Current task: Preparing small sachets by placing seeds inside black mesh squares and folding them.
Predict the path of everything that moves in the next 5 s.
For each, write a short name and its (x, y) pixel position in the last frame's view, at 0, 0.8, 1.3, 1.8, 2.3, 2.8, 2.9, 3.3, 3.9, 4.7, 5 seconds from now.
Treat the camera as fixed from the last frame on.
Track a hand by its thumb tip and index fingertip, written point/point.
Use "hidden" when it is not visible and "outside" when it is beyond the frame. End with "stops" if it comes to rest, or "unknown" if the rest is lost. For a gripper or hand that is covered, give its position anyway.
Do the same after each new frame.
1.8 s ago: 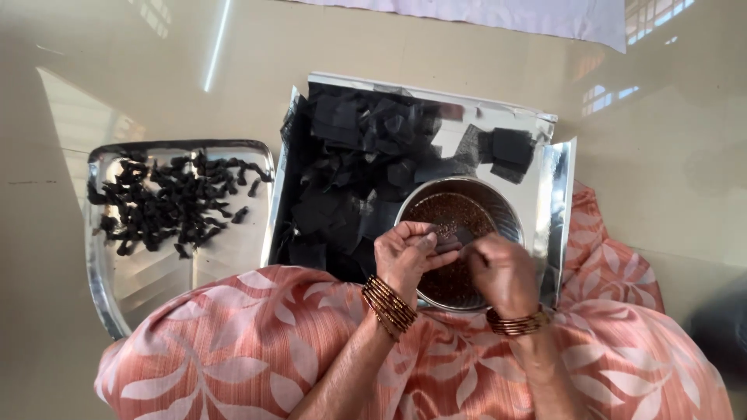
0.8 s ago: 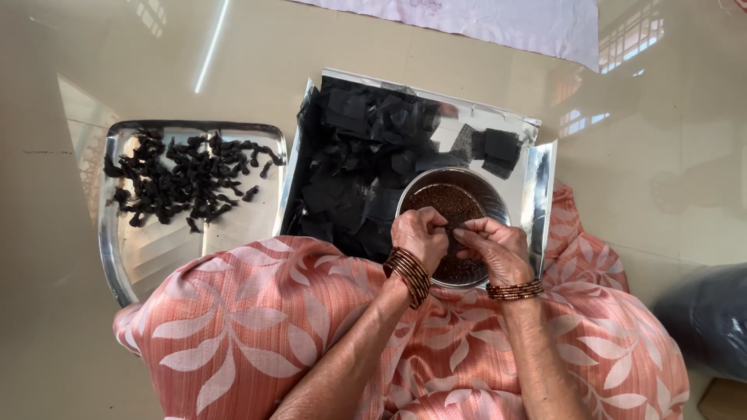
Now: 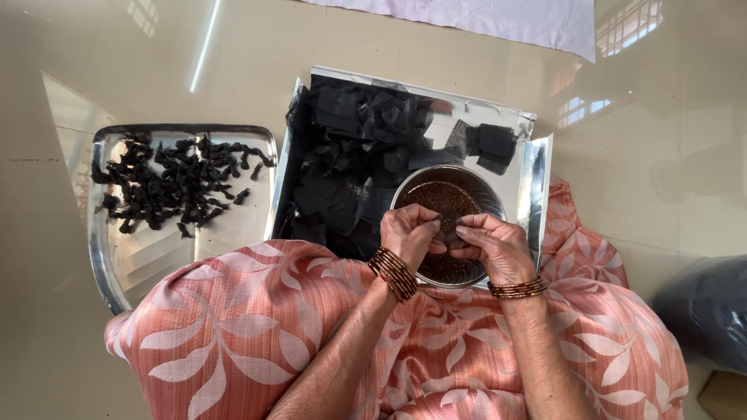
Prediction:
black mesh square: (449, 232) (448, 231) (453, 238) (459, 240) (455, 228) (469, 228) (471, 230) (476, 227) (479, 237) (484, 244) (491, 245)
left hand: (436, 219)/(438, 221) (438, 226)/(442, 219) (444, 233)/(449, 231) (454, 240)/(447, 222) (441, 224)/(441, 201) (464, 219)/(457, 222) (466, 219)/(458, 223) (471, 224)/(470, 224) (477, 236)/(472, 234) (475, 242)/(475, 238) (480, 243)/(479, 239)
right hand: (464, 229)/(461, 221) (460, 244)/(455, 229) (463, 244)/(458, 238) (457, 242)/(452, 237) (459, 230)/(456, 221) (469, 231)/(469, 222) (472, 235)/(469, 224) (480, 229)/(481, 221) (486, 237)/(482, 229) (501, 259)/(486, 238) (498, 240)/(491, 242)

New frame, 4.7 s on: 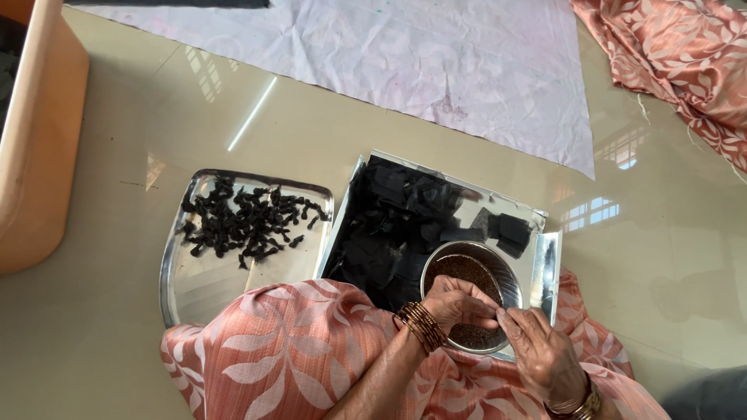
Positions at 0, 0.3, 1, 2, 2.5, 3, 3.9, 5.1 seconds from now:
black mesh square: (498, 314) (505, 315) (503, 312) (503, 304) (500, 301) (500, 301) (502, 305) (520, 335)
left hand: (491, 311)/(491, 307) (496, 312)/(496, 307) (495, 306)/(500, 304) (491, 294)/(496, 291) (488, 296)/(490, 291) (488, 293)/(489, 292) (500, 313)/(504, 304) (508, 348)/(515, 341)
right hand: (513, 331)/(501, 309) (511, 313)/(504, 314) (511, 312)/(508, 310) (509, 315)/(514, 287) (501, 308)/(505, 309) (498, 311)/(503, 308) (508, 303)/(513, 302) (518, 336)/(519, 347)

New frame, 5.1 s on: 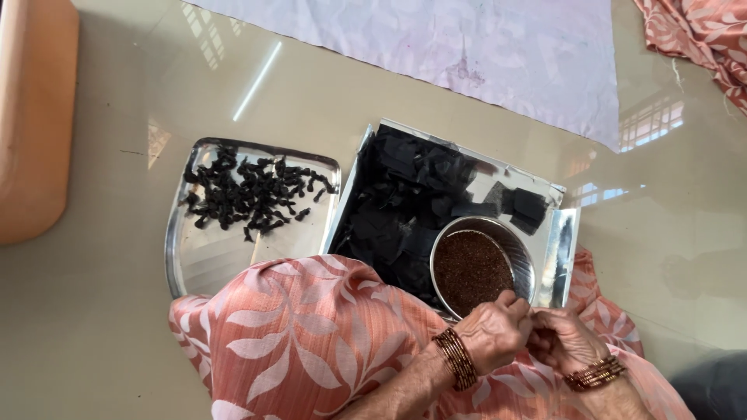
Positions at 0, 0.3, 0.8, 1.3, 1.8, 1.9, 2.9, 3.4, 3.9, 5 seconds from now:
black mesh square: (529, 316) (511, 314) (515, 317) (524, 329) (505, 317) (504, 314) (495, 322) (492, 325) (489, 324) hidden
left hand: (515, 331)/(524, 323) (506, 304)/(502, 311) (510, 318)/(504, 303) (518, 344)/(529, 330) (492, 308)/(494, 303) (497, 318)/(498, 306) (489, 324)/(491, 322) (486, 336)/(487, 320) (487, 323)/(484, 325) (326, 237)/(323, 225)
right hand: (527, 317)/(527, 328) (512, 319)/(512, 311) (525, 342)/(519, 319) (519, 324)/(516, 335) (523, 334)/(511, 308) (516, 331)/(507, 310) (517, 345)/(502, 309) (492, 317)/(483, 321) (498, 314)/(491, 309) (399, 234)/(402, 240)

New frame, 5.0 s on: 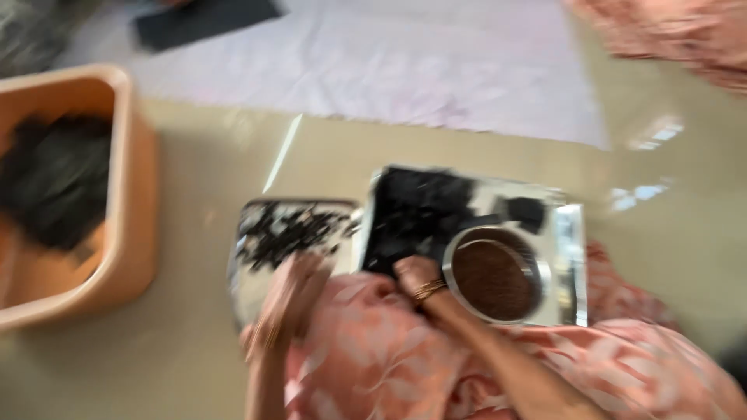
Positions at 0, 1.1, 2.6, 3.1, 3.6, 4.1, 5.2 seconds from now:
black mesh square: hidden hidden (401, 238) (411, 235) (415, 238) (426, 231) (442, 242)
left hand: (325, 273)/(324, 264) (298, 284)/(276, 272) (396, 209)/(402, 226) (401, 215)/(403, 225) (407, 229)/(403, 224) (418, 229)/(416, 222) (419, 234)/(419, 232)
right hand: (401, 270)/(405, 276) (399, 271)/(397, 271) (410, 233)/(409, 227) (419, 232)/(421, 227) (417, 237)/(415, 236) (434, 228)/(439, 224) (463, 230)/(463, 227)

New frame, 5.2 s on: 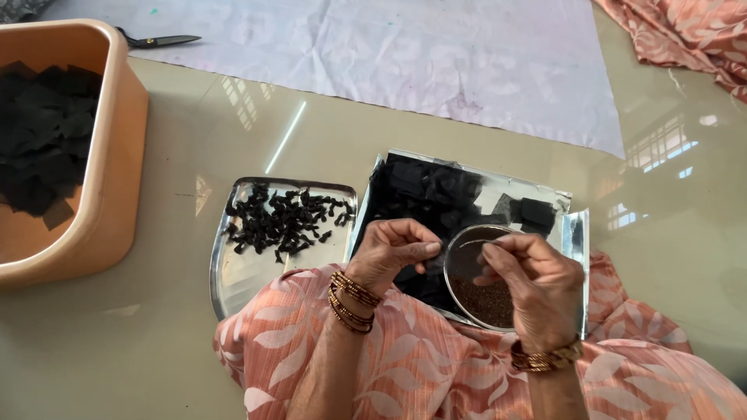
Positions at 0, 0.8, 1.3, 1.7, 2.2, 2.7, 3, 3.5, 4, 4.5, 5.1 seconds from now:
black mesh square: (463, 259) (486, 268) (477, 249) (471, 249) (471, 254) (468, 256) (469, 254) (471, 270) (474, 279) (481, 279) (482, 281)
left hand: (435, 247)/(435, 245) (475, 259)/(477, 259) (466, 252)/(462, 250) (462, 251)/(461, 246) (462, 256)/(464, 252) (458, 257)/(462, 253) (462, 255)/(463, 253) (462, 267)/(467, 265) (467, 275)/(473, 272) (471, 274)/(477, 271) (468, 271)/(472, 268)
right hand: (490, 247)/(490, 244) (506, 253)/(505, 254) (465, 296)/(472, 289) (481, 287)/(481, 284) (491, 274)/(491, 281) (482, 273)/(488, 279) (467, 301)/(471, 294) (489, 263)/(493, 270) (484, 267)/(492, 273) (489, 265)/(489, 269) (492, 270)/(491, 269)

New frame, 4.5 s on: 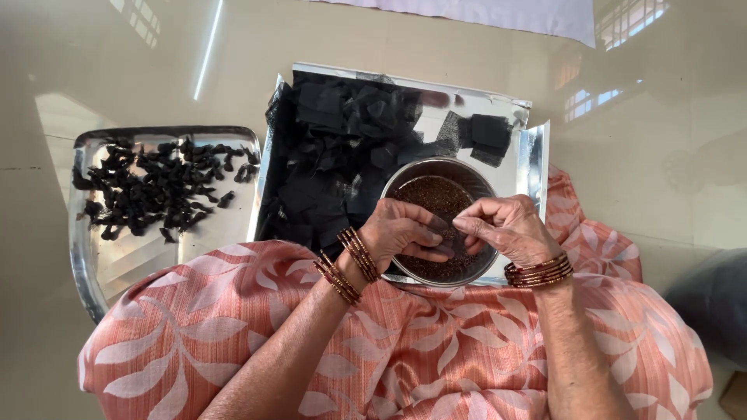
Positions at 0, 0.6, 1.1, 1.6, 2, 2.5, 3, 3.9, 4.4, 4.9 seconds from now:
black mesh square: (448, 237) (449, 240) (449, 232) (452, 224) (443, 224) (456, 216) (451, 216) (437, 219) stops
left hand: (435, 233)/(443, 228) (432, 228)/(436, 224) (432, 223)/(435, 223) (426, 214)/(437, 206) (436, 220)/(439, 218) (436, 211)/(438, 207) (434, 212)/(434, 211) (423, 217)/(422, 198) (410, 208)/(419, 205) (436, 214)/(442, 210)
right hand: (457, 220)/(457, 221) (461, 227)/(460, 224) (465, 224)/(461, 222) (476, 221)/(464, 212) (447, 229)/(444, 221) (469, 222)/(462, 207) (461, 228)/(457, 215) (441, 224)/(436, 212) (433, 227)/(434, 211) (444, 215)/(447, 208)

